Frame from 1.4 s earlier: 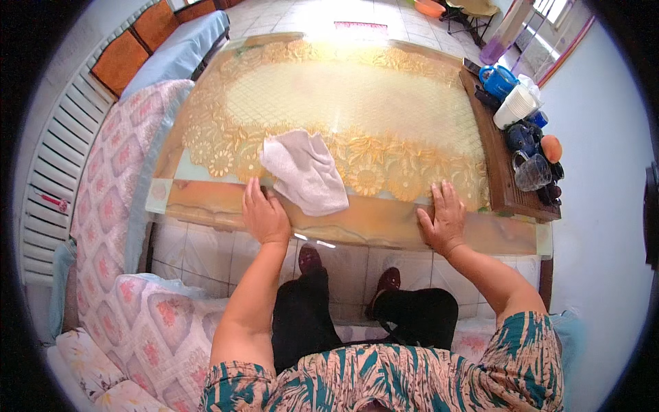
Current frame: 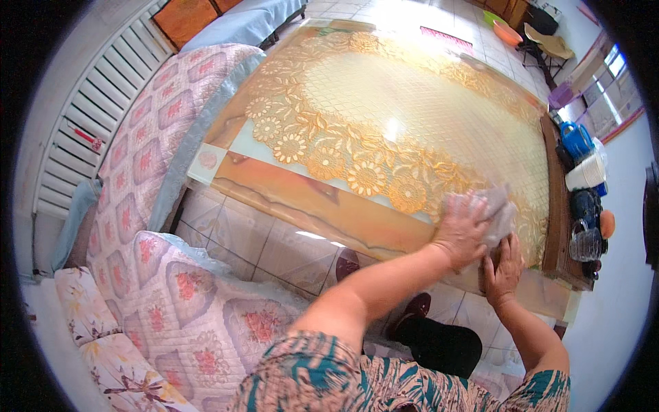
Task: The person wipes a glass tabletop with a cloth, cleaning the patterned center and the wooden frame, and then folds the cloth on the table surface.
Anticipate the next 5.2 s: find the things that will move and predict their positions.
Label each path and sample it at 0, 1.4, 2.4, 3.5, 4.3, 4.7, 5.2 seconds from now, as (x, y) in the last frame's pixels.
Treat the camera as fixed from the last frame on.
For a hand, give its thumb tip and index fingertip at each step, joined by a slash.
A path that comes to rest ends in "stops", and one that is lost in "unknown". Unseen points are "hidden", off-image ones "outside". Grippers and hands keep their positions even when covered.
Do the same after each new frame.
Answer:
pale pinkish-white cloth: (486, 215) (450, 224) hidden (397, 207) (481, 250) (555, 299) (506, 281)
left hand: (481, 246)/(489, 211) (451, 257)/(453, 225) (170, 156)/(167, 154) (400, 235)/(398, 216) (441, 204)/(433, 187) stops
right hand: (488, 259)/(505, 234) (489, 252)/(505, 229) (482, 258)/(501, 231) (481, 248)/(499, 228) (482, 268)/(486, 248) (550, 310)/(557, 297) (509, 298)/(512, 282)

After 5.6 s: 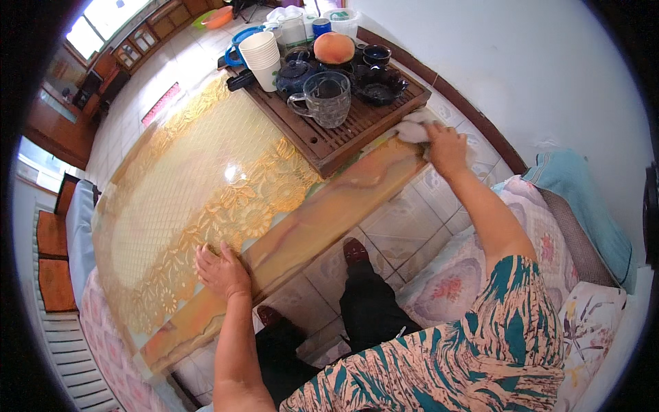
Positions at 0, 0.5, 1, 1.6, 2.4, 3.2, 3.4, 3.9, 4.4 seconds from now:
pale pinkish-white cloth: (422, 130) (427, 126) (331, 205) (250, 267) (266, 276) (304, 319) (305, 320) (318, 347) (303, 325)
left hand: (223, 245)/(205, 247) (223, 247)/(205, 247) (219, 241)/(200, 241) (285, 309)/(257, 293) (277, 296)/(273, 291) (290, 313)/(288, 311) (291, 313)/(288, 309) (302, 334)/(287, 305) (274, 331)/(267, 328)
right hand: (433, 142)/(426, 126) (434, 142)/(435, 129) (349, 233)/(342, 206) (259, 255)/(245, 255) (284, 274)/(292, 264) (302, 312)/(292, 293) (305, 312)/(294, 292) (309, 329)/(302, 323) (338, 318)/(332, 305)

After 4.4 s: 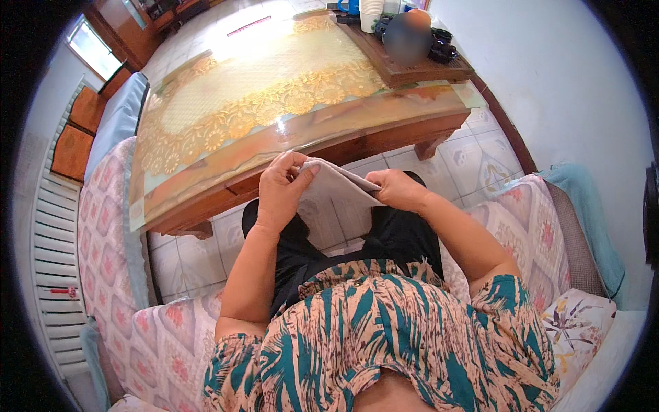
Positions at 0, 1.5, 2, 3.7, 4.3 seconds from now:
pale pinkish-white cloth: (336, 185) (333, 126) (331, 125) (326, 129) (314, 132)
left hand: (315, 168)/(308, 167) (300, 115)/(292, 119) (286, 116)/(275, 113) (300, 131)/(300, 128) (299, 138)/(300, 143)
right hand: (365, 198)/(362, 190) (355, 99)/(361, 83) (352, 109)/(357, 95) (316, 143)/(314, 133) (314, 150)/(312, 144)

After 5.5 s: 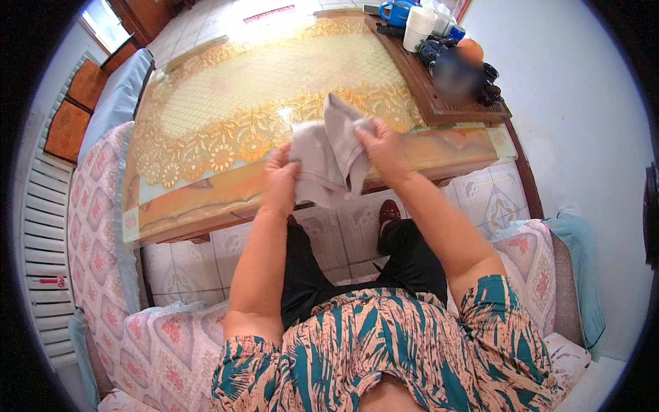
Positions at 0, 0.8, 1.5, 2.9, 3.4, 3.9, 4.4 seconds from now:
pale pinkish-white cloth: (329, 151) (330, 162) (333, 158) (332, 168) (334, 174) (341, 154) (341, 146)
left hand: (301, 166)/(301, 143) (262, 177)/(256, 180) (264, 177)/(265, 182) (259, 194)/(254, 193) (260, 202)/(254, 203) (271, 175)/(269, 181) (256, 132)/(254, 139)
right hand: (354, 130)/(354, 129) (387, 170)/(387, 162) (404, 166)/(401, 159) (398, 179)/(402, 176) (401, 141)/(402, 138) (418, 142)/(424, 140) (425, 108)/(424, 117)

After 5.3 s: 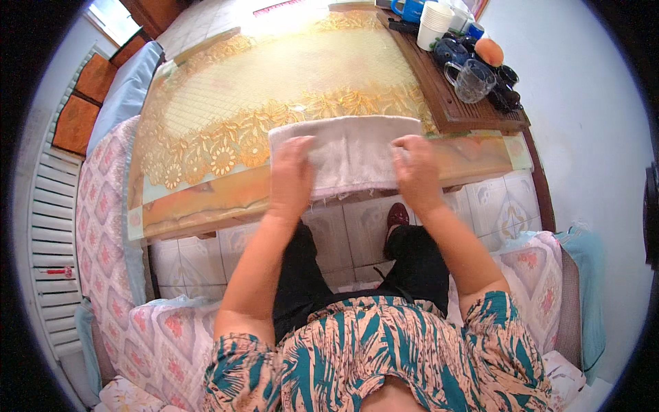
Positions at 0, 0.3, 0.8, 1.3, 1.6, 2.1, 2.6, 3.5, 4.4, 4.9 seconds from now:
pale pinkish-white cloth: (348, 156) (350, 161) (345, 163) (353, 169) (354, 172) (354, 171) (323, 150) (319, 161) (317, 162) (385, 152)
left hand: (305, 159)/(311, 140) (326, 153)/(303, 128) (312, 153)/(278, 132) (314, 151)/(288, 124) (359, 166)/(347, 134) (376, 162)/(364, 135) (271, 171)/(292, 166) (283, 182)/(274, 172) (309, 147)/(289, 126) (269, 153)/(250, 142)
right hand: (395, 155)/(400, 144) (377, 153)/(397, 123) (380, 153)/(403, 122) (415, 160)/(422, 152) (422, 164)/(428, 162) (422, 189)/(415, 180) (297, 154)/(308, 160) (316, 190)/(326, 149) (332, 182)/(340, 143) (414, 150)/(427, 126)

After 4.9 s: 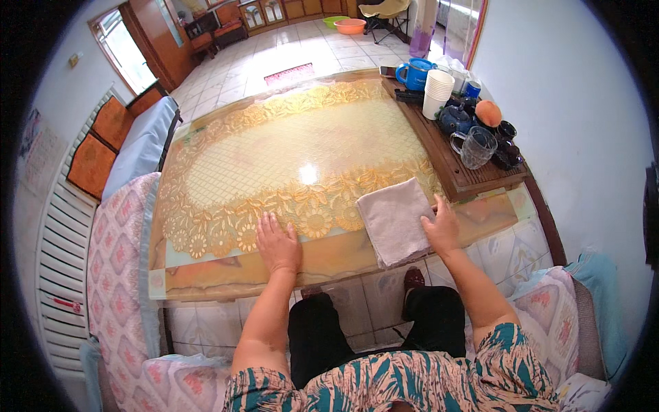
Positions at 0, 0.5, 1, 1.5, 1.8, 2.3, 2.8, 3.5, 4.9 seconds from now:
pale pinkish-white cloth: (397, 221) (403, 216) (403, 214) (406, 210) (408, 211) (409, 213) (414, 208) (404, 192) (319, 140)
right hand: (424, 217)/(434, 192) (371, 248)/(384, 229) (380, 234)/(377, 225) (394, 231)/(399, 218) (406, 239)/(412, 226) (401, 242)/(403, 227) (412, 227)/(417, 221) (412, 218)/(410, 197) (326, 148)/(322, 137)

